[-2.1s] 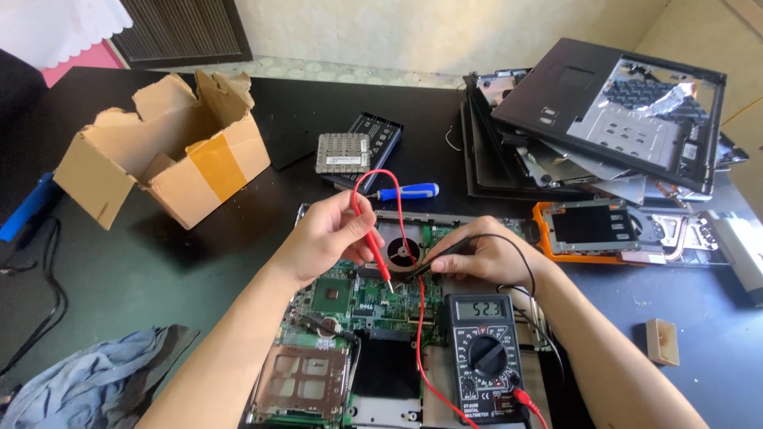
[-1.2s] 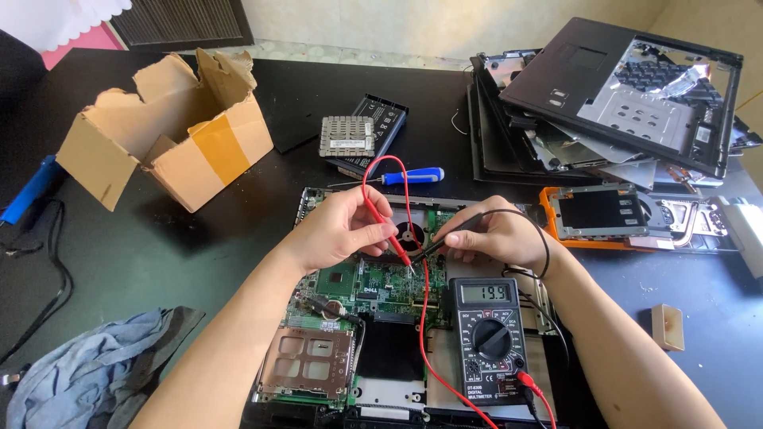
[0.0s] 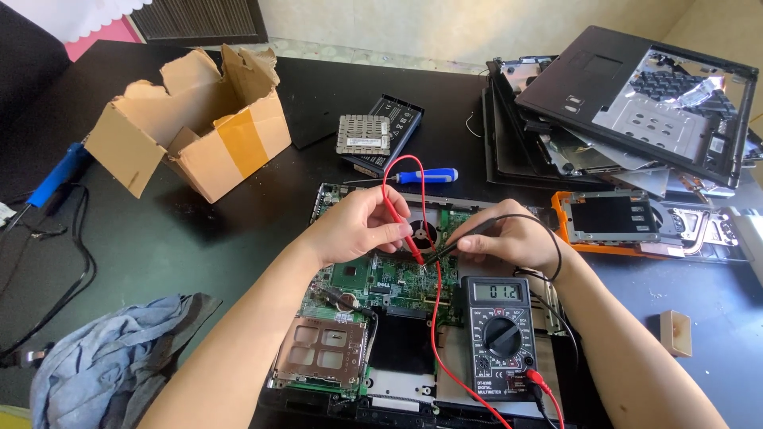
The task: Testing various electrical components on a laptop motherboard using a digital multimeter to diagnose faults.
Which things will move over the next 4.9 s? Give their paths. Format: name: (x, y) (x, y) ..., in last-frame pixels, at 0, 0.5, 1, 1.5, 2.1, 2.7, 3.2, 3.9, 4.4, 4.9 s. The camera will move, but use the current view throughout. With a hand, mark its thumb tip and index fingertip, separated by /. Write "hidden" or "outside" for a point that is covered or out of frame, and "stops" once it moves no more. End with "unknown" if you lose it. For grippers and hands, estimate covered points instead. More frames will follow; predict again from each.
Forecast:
left hand: (409, 231)/(410, 218) (411, 229)/(412, 218) (408, 223)/(410, 218) (410, 213)/(411, 214) stops

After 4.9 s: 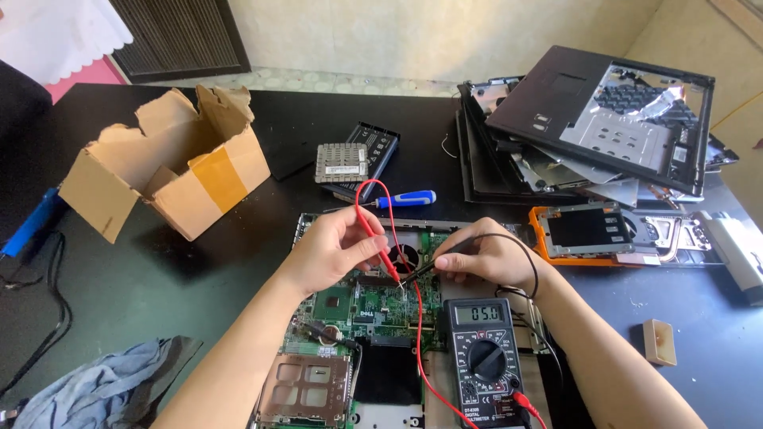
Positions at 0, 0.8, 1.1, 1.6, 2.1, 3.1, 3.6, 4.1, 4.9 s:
red multimeter probe: (380, 251) (379, 250) (380, 251) (377, 247) (378, 249) (371, 255) (367, 260) stops
black multimeter probe: (441, 259) (439, 263) (440, 261) (439, 262) (441, 261) (459, 254) (456, 255) (453, 257) (486, 195)
left hand: (386, 241)/(385, 233) (386, 237)/(385, 233) (388, 238)/(384, 232) (384, 236)/(380, 231) (384, 239)/(376, 241) (386, 243)/(370, 252) stops
right hand: (433, 266)/(428, 263) (434, 272)/(426, 265) (434, 273)/(427, 264) (436, 272)/(428, 266) (437, 272)/(430, 264) (452, 239)/(476, 280) (446, 236)/(474, 274) (450, 235)/(475, 272) (512, 187)/(477, 208)

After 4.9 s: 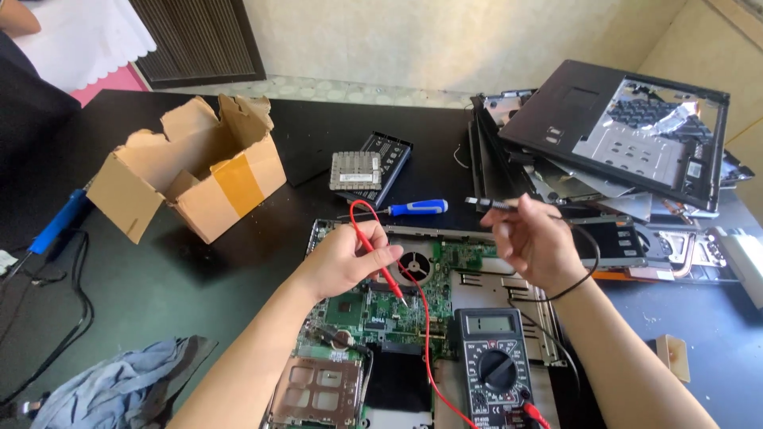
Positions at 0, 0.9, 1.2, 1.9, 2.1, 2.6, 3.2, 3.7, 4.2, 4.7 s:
black multimeter probe: (498, 205) (448, 272) stops
left hand: (403, 252)/(382, 263) (402, 245)/(394, 263) (402, 247)/(394, 264) (402, 253)/(394, 269) (403, 254)/(395, 269) (404, 259)/(397, 260) (404, 261)/(396, 248) stops
right hand: (525, 198)/(489, 217) (443, 274)/(439, 274) stops

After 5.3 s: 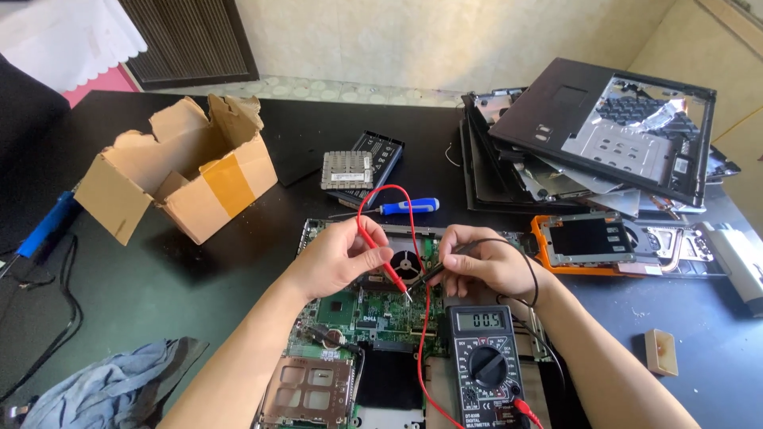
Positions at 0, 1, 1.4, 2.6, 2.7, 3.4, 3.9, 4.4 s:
right hand: (441, 259)/(440, 266) (430, 268)/(428, 272) (434, 262)/(433, 268) (432, 267)/(423, 271) stops

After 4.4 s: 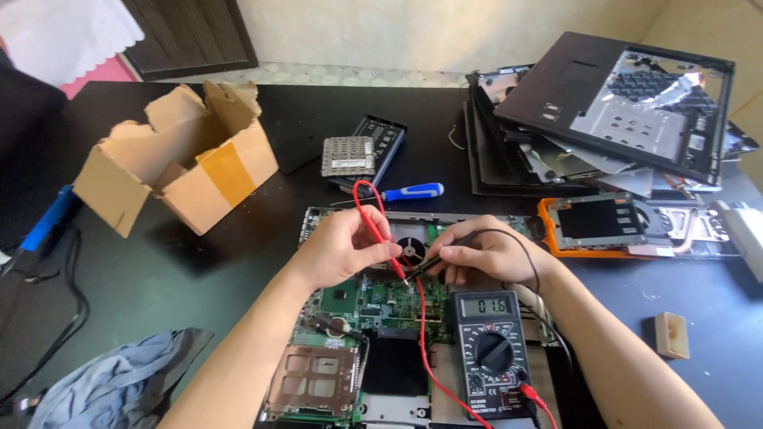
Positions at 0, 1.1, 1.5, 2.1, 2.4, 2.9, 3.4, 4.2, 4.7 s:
right hand: (437, 253)/(428, 259) (435, 255)/(424, 262) (434, 257)/(425, 261) (434, 256)/(425, 262) (433, 257)/(424, 262) (434, 257)/(424, 262) (434, 263)/(426, 264) (436, 271)/(426, 268) (434, 270)/(426, 268)

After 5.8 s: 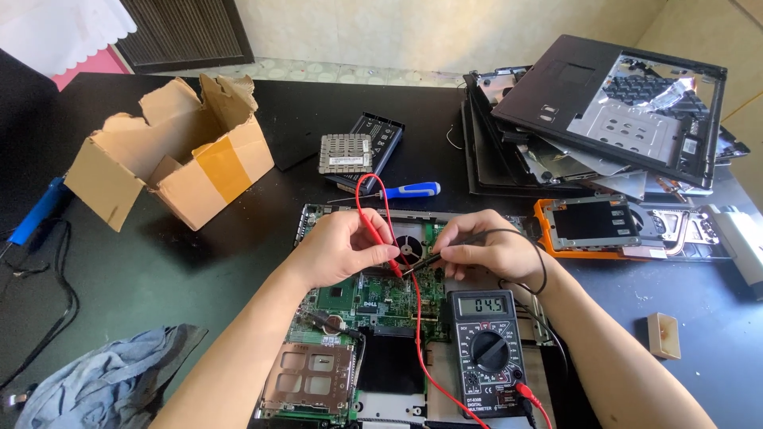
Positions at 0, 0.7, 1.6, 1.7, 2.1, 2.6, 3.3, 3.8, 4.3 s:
red multimeter probe: (380, 245) (382, 245) (379, 232) stops
black multimeter probe: (444, 251) (442, 258) (445, 239) (445, 238) (449, 234) (450, 238) stops
left hand: (397, 253)/(391, 242) (398, 250)/(393, 242) (390, 228)/(388, 229) (390, 226)/(388, 227) stops
right hand: (440, 253)/(435, 253) (433, 263)/(426, 264) (438, 243)/(433, 245) (438, 240)/(432, 241) (437, 239)/(433, 240) (437, 237)/(434, 242) (441, 235)/(437, 239) (440, 238)/(436, 242) (444, 241)/(438, 244)

